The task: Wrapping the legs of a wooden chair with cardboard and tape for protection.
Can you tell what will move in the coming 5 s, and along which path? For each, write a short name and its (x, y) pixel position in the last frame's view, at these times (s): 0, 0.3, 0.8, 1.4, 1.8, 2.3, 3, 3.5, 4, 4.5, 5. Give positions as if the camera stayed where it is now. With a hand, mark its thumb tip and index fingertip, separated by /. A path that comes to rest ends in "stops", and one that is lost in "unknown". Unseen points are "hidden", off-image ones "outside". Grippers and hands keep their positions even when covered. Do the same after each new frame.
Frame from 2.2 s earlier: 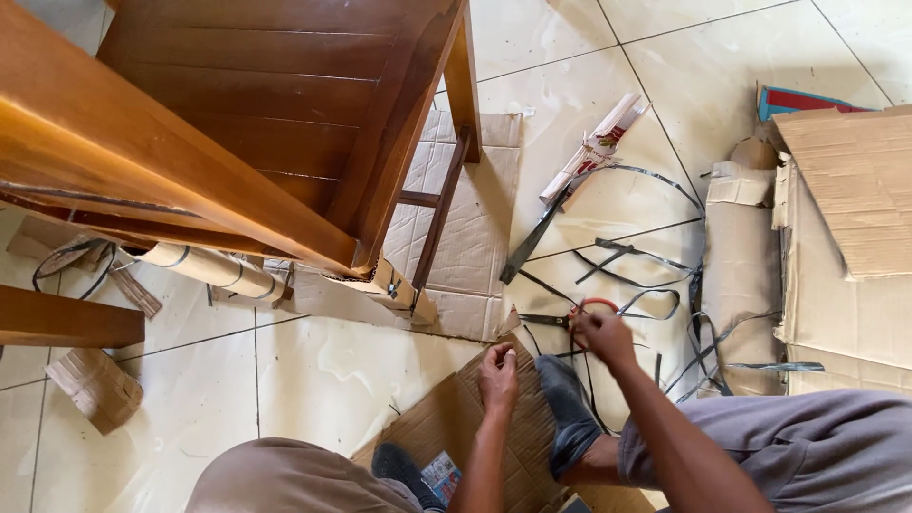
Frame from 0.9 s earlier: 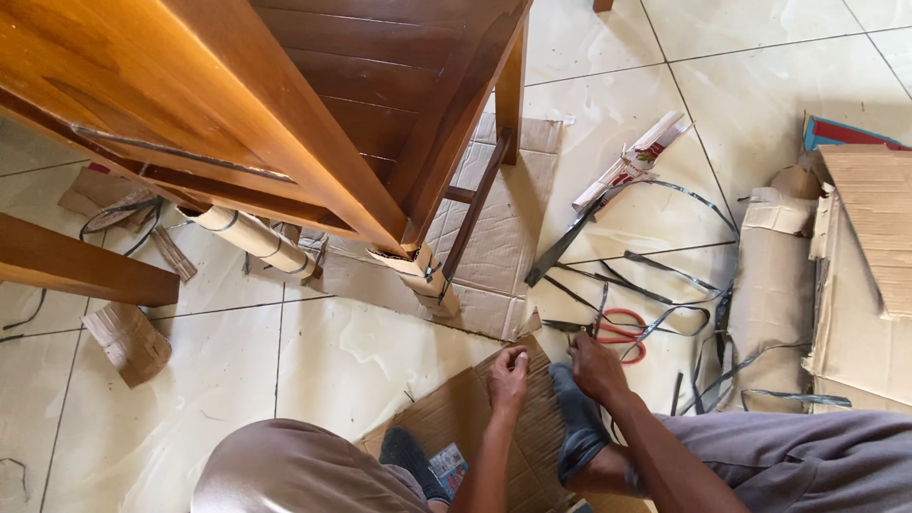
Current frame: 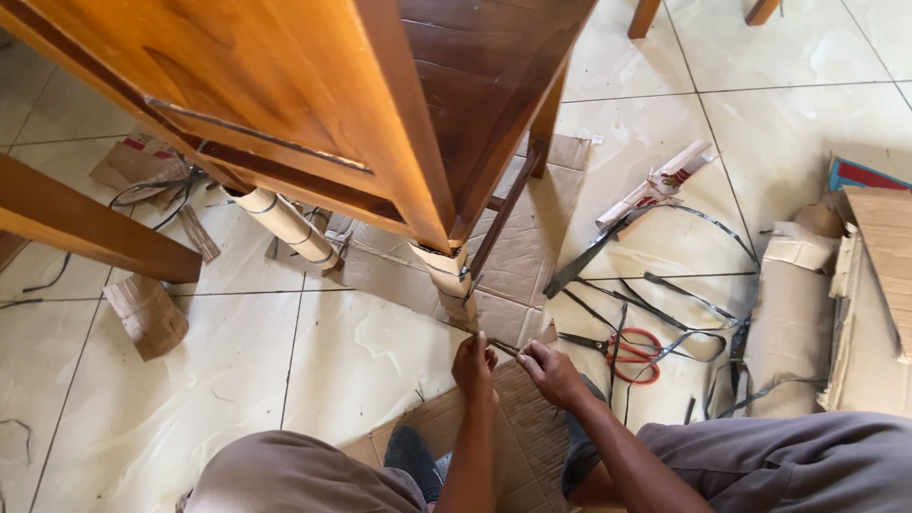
short black plastic tie strip: (503, 346) (496, 346) (464, 320) (453, 313) (453, 312) (454, 312) (456, 313) (456, 323) (468, 320) (468, 329) (466, 330)
left hand: (481, 335)/(482, 340) (452, 332)/(441, 325) (446, 327)/(443, 300) (439, 309)/(433, 295) (437, 296)/(441, 299) (433, 285)/(444, 284) (433, 295)/(434, 285) (422, 323)/(425, 321) (456, 330)/(459, 321) (463, 331)/(465, 322) (462, 329)/(468, 329)
right hand: (520, 360)/(521, 362) (559, 337)/(560, 342) (483, 314)/(479, 316) (442, 311)/(462, 316) (436, 310)/(451, 322) (444, 318)/(453, 307) (453, 316)/(463, 306) (475, 320)/(478, 308) (492, 327)/(487, 316) (480, 335)/(479, 332) (475, 344)/(473, 349)

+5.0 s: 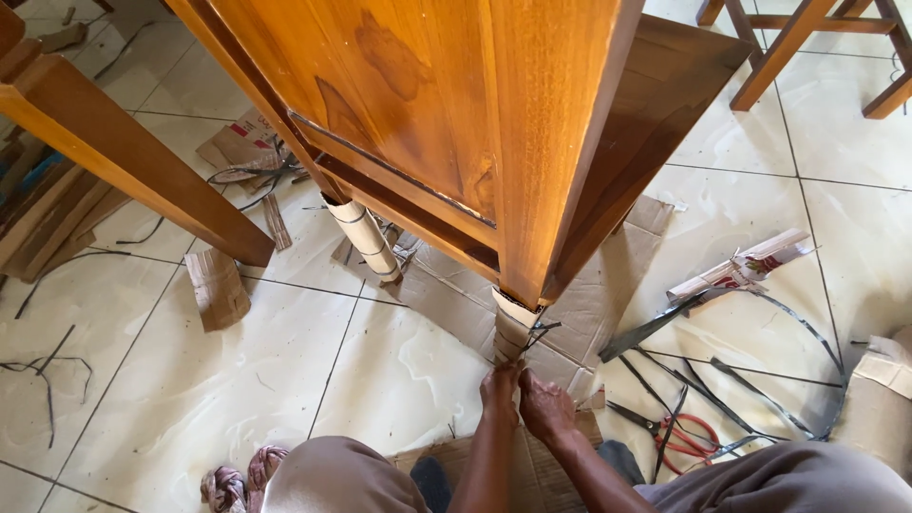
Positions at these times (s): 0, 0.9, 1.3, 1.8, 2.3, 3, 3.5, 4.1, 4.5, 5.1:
left hand: (515, 364)/(520, 364) (510, 373)/(514, 372) (508, 370)/(512, 369) (513, 373)/(519, 378) (510, 374)/(516, 374) (518, 376)/(523, 377) (503, 363)/(515, 363) (510, 370)/(520, 368) (517, 378)/(517, 362) (489, 366)/(494, 365)
right hand: (528, 384)/(524, 387) (523, 385)/(523, 384) (513, 365)/(517, 359) (522, 364)/(520, 360) (522, 366)/(523, 360) (528, 373)/(523, 364) (527, 372)/(528, 368) (525, 368)/(527, 366) (527, 375)/(524, 370) (535, 375)/(534, 379)

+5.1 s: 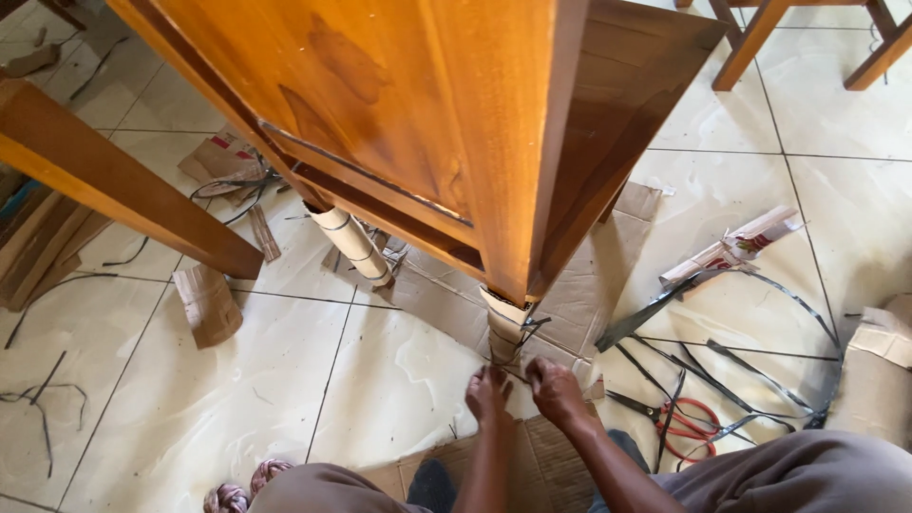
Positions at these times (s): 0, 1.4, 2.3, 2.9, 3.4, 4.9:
left hand: (484, 366)/(489, 365) (492, 363)/(495, 364) (499, 366)/(503, 363) (507, 364)/(512, 363) stops
right hand: (529, 373)/(529, 377) (529, 367)/(538, 378) (529, 371)/(527, 372) (519, 363)/(524, 378) (530, 365)/(521, 363) (522, 370)/(519, 360)

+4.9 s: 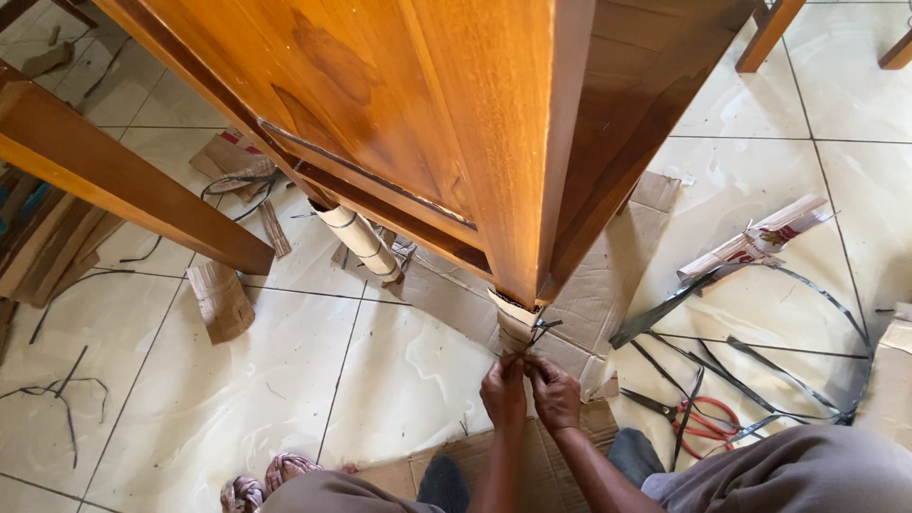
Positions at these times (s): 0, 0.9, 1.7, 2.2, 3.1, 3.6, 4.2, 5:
left hand: (518, 364)/(519, 358) (519, 364)/(519, 365) (518, 365)/(517, 362) (526, 380)/(525, 361) (519, 363)/(517, 363) (522, 361)/(523, 361) (519, 356)/(520, 354) (532, 355)/(527, 356)
right hand: (531, 368)/(528, 357) (531, 365)/(528, 359) (528, 369)/(526, 359) (530, 364)/(524, 357) (530, 364)/(525, 357) (537, 361)/(541, 354) (539, 358)/(549, 350) (540, 362)/(549, 353)

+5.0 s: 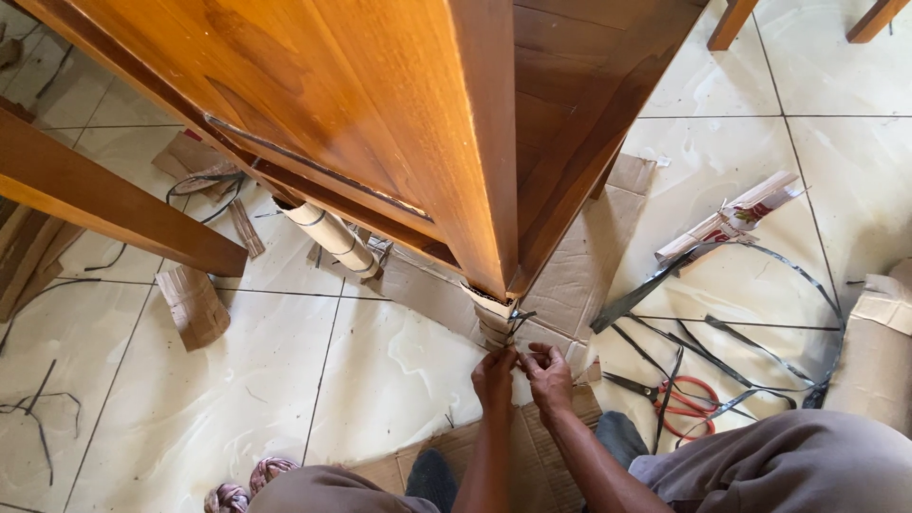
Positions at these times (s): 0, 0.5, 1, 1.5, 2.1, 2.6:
left hand: (514, 348)/(509, 349) (513, 345)/(510, 348) (511, 355)/(515, 352) (510, 351)/(516, 351) (506, 352)/(513, 363) (497, 326)/(480, 305)
right hand: (521, 355)/(531, 345) (518, 358)/(524, 348) (524, 361)/(524, 364) (520, 360)/(518, 370) (520, 366)/(516, 367) (523, 333)/(525, 317)

